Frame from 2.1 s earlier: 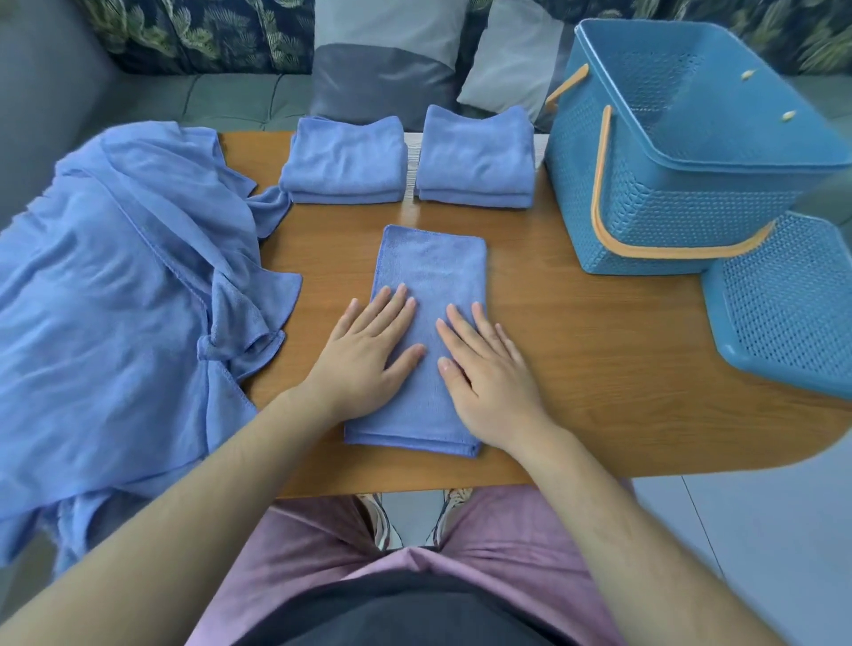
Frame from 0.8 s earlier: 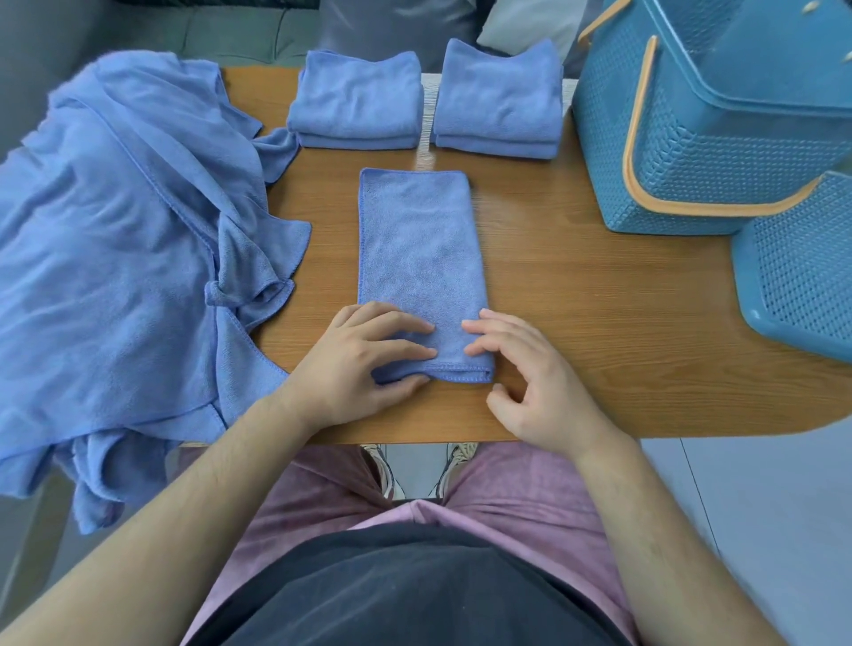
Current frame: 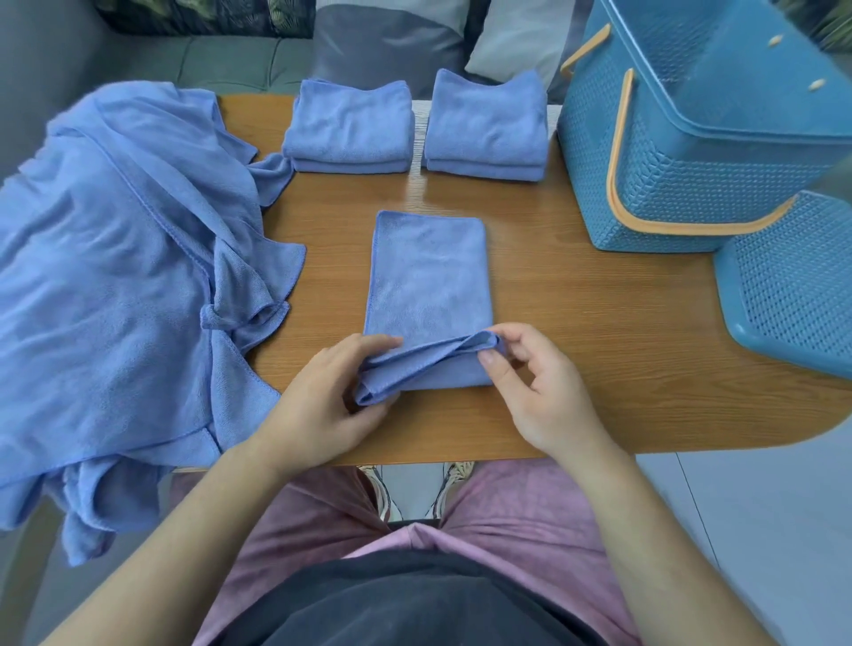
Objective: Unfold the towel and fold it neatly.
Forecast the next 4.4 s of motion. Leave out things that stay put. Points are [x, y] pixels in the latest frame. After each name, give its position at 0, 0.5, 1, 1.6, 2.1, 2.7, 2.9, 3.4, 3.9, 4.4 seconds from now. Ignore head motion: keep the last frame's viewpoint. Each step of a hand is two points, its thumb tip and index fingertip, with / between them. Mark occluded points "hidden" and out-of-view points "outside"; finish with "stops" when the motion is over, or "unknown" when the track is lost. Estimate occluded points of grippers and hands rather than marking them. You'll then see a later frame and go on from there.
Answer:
blue microfiber towel: [429, 313] [431, 324] [438, 328] [445, 323] [419, 235] [353, 116] stops
left hand: [395, 396]/[399, 345] [406, 314]/[395, 273] [408, 345]/[411, 302] [425, 325]/[413, 284] [385, 239]/[385, 192] [312, 120]/[327, 111] [345, 107]/[344, 89] [308, 108]/[314, 104] [100, 175]/[127, 153] [135, 154]/[150, 112]
right hand: [484, 355]/[479, 339] [471, 331]/[465, 318] [460, 342]/[471, 293] [462, 333]/[490, 289] [440, 263]/[455, 202] [385, 123]/[393, 103] [357, 109]/[362, 77] [324, 110]/[332, 108] [142, 175]/[163, 165] [180, 143]/[179, 154]

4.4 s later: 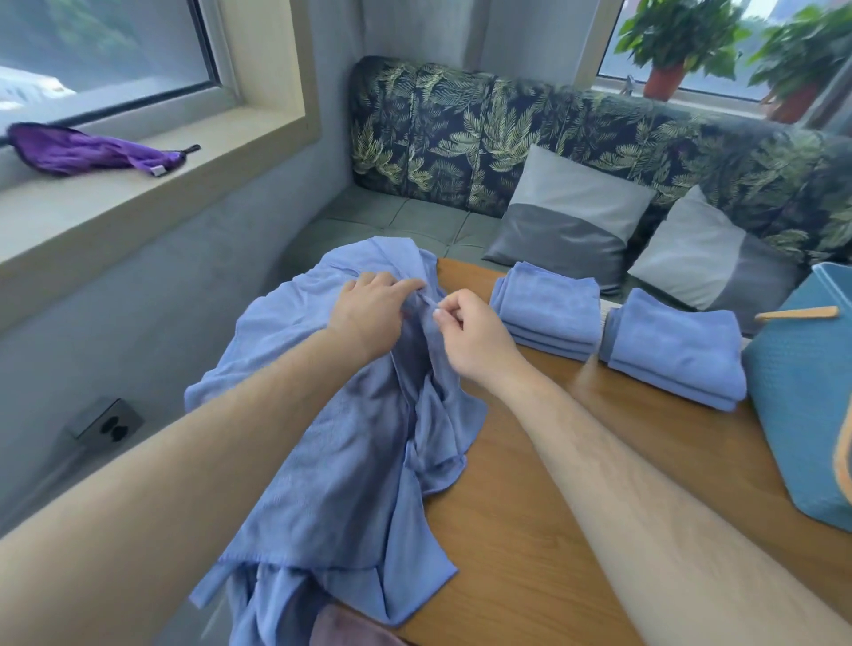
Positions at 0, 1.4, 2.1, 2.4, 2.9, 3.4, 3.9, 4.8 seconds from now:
blue microfiber towel: [349, 420] [630, 539] [634, 541] [700, 515] outside outside outside [839, 366]
left hand: [397, 304]/[418, 278] [636, 537]/[617, 534] [552, 448]/[534, 457] [536, 324]/[526, 338] [589, 113]/[619, 95] [623, 114]/[645, 108] [653, 152]/[650, 99] [578, 226]/[569, 232]
right hand: [440, 310]/[439, 319] [696, 561]/[706, 583] [711, 507]/[705, 535] [810, 437]/[775, 448] outside outside outside outside

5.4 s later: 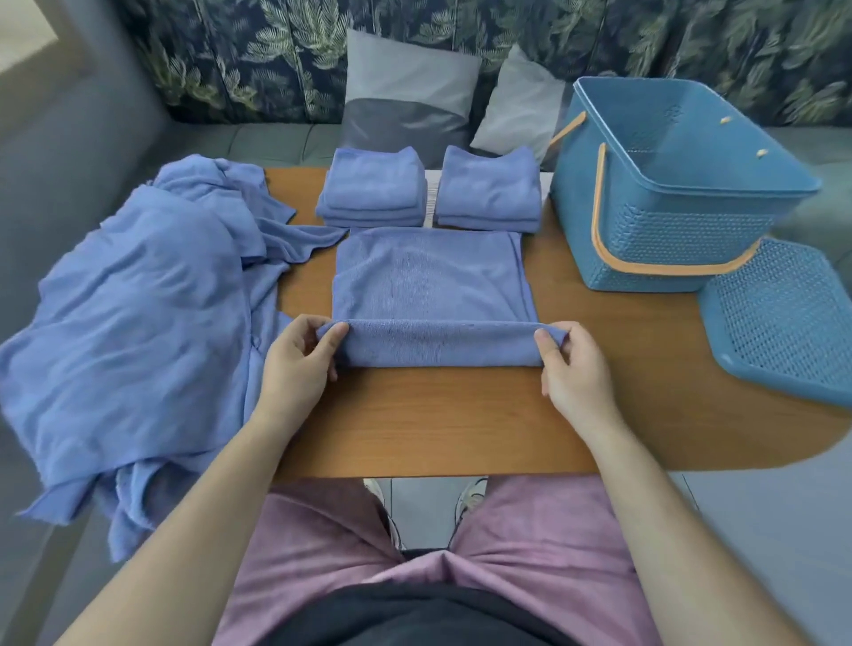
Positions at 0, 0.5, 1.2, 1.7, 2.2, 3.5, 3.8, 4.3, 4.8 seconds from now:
blue microfiber towel: [434, 298] [433, 303] [434, 328] [436, 353] [435, 362] [446, 379] stops
left hand: [341, 322]/[340, 335] [341, 328]/[339, 341] [351, 330]/[344, 361] [431, 393]/[415, 344] [426, 352]/[418, 310] [438, 265]/[435, 268] [440, 269]/[435, 263] [430, 263]/[434, 266] [449, 271]/[429, 272]
right hand: [540, 333]/[540, 343] [538, 336]/[537, 344] [530, 334]/[525, 361] [451, 394]/[465, 347] [444, 360]/[452, 322] [473, 269]/[470, 268] [471, 271]/[471, 261] [470, 266]/[465, 255] [501, 267]/[511, 276]

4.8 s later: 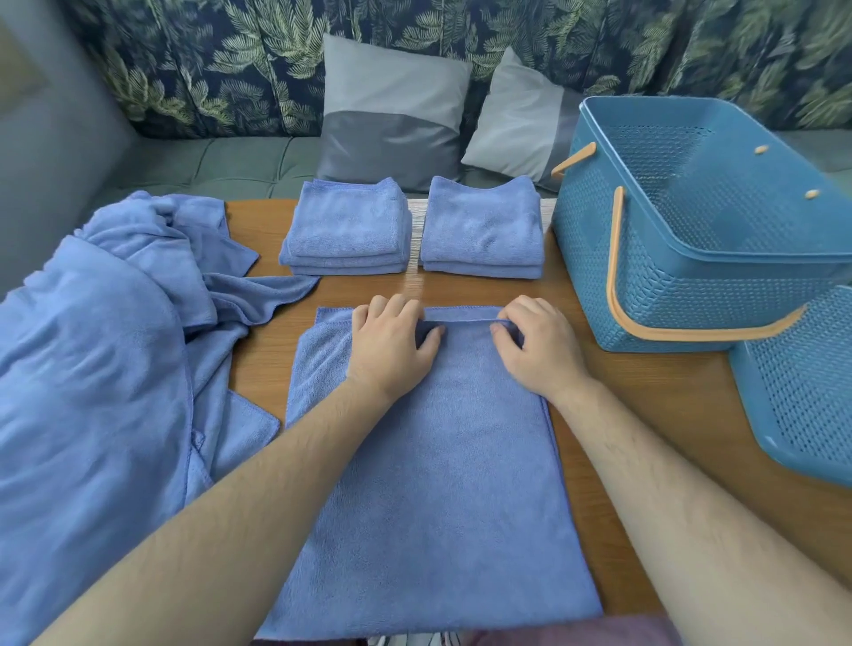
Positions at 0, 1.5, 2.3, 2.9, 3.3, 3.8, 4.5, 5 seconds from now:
blue microfiber towel: [433, 459] [419, 437] [401, 356] [407, 418] [404, 424] [406, 423] [413, 398] [409, 406]
left hand: [437, 331]/[414, 331] [313, 299]/[310, 303] [274, 220]/[262, 221] [281, 487]/[278, 488] [304, 502]/[282, 497] [328, 453]/[308, 453] [409, 394]/[418, 346] [426, 413]/[404, 369]
right hand: [499, 326]/[511, 337] [521, 308]/[520, 311] [543, 227]/[532, 240] [545, 455]/[533, 450] [526, 480]/[526, 474] [511, 468]/[501, 442] [437, 372]/[447, 329] [441, 422]/[436, 381]

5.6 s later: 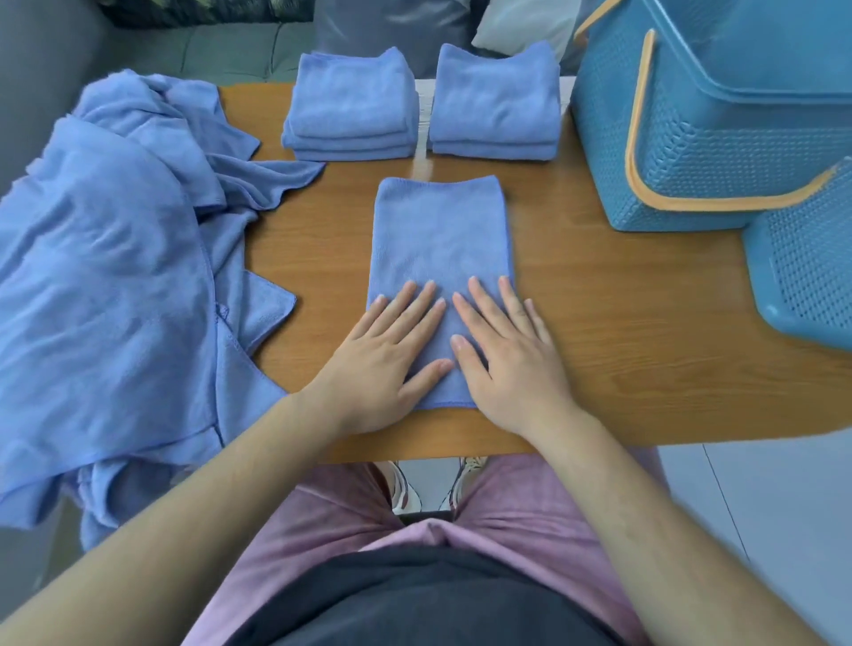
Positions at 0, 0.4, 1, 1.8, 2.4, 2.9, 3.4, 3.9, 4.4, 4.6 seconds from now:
blue microfiber towel: [441, 286] [438, 293] [439, 283] [454, 329] [449, 300] [454, 292] [493, 79] [487, 98] [492, 101] [500, 88]
left hand: [443, 360]/[438, 300] [430, 409]/[439, 356] [424, 378]/[419, 348] [383, 299]/[386, 287] [417, 291]/[402, 254] [418, 292]/[411, 240] [457, 57]/[454, 9] [473, 65]/[480, 34] [477, 80]/[475, 67] [449, 94]/[451, 115]
right hand: [460, 338]/[461, 295] [465, 366]/[456, 333] [500, 375]/[481, 338] [524, 337]/[528, 326] [477, 289]/[495, 250] [487, 294]/[499, 238] [539, 73]/[552, 20] [502, 68]/[506, 33] [504, 77]/[507, 55] [476, 103]/[473, 87]

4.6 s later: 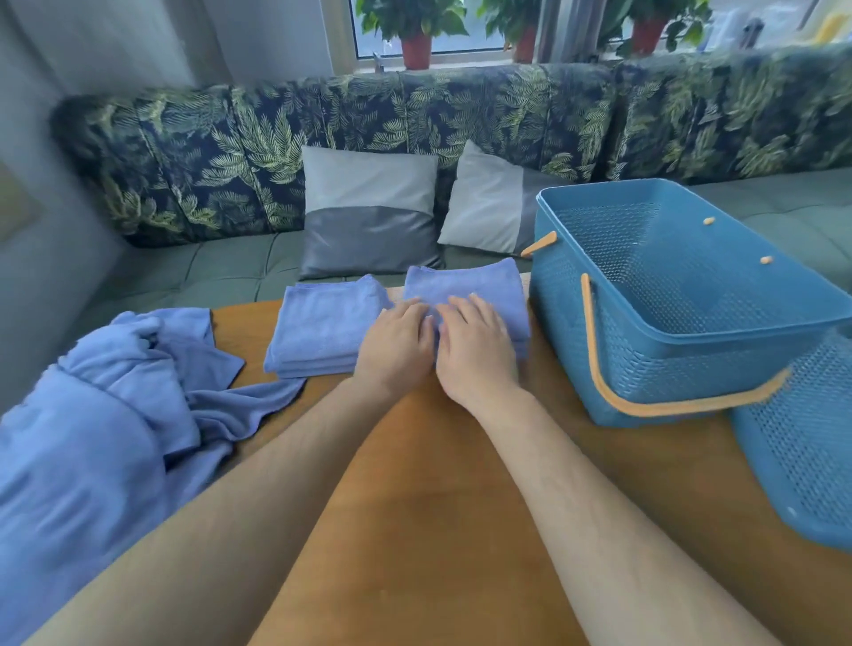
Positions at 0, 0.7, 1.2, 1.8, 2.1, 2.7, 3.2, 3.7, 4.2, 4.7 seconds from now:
blue microfiber towel: [80, 473] [91, 593] [85, 601] [171, 474] [304, 490] [408, 516] [368, 535] [377, 533] [378, 535] [334, 427]
left hand: [420, 319]/[424, 333] [81, 475]/[71, 455] [44, 472]/[47, 430] [266, 455]/[285, 451] [414, 472]/[406, 449] [435, 522]/[408, 514] [314, 518]/[317, 511] [310, 455]/[287, 443] [307, 482]/[285, 508] [90, 260]/[93, 289]
right hand: [445, 327]/[441, 309] [115, 466]/[121, 431] [104, 433]/[116, 441] [309, 440]/[285, 431] [466, 460]/[436, 430] [500, 488]/[525, 512] [452, 512]/[467, 518] [489, 479]/[484, 451] [495, 485]/[493, 455] [541, 276]/[521, 238]

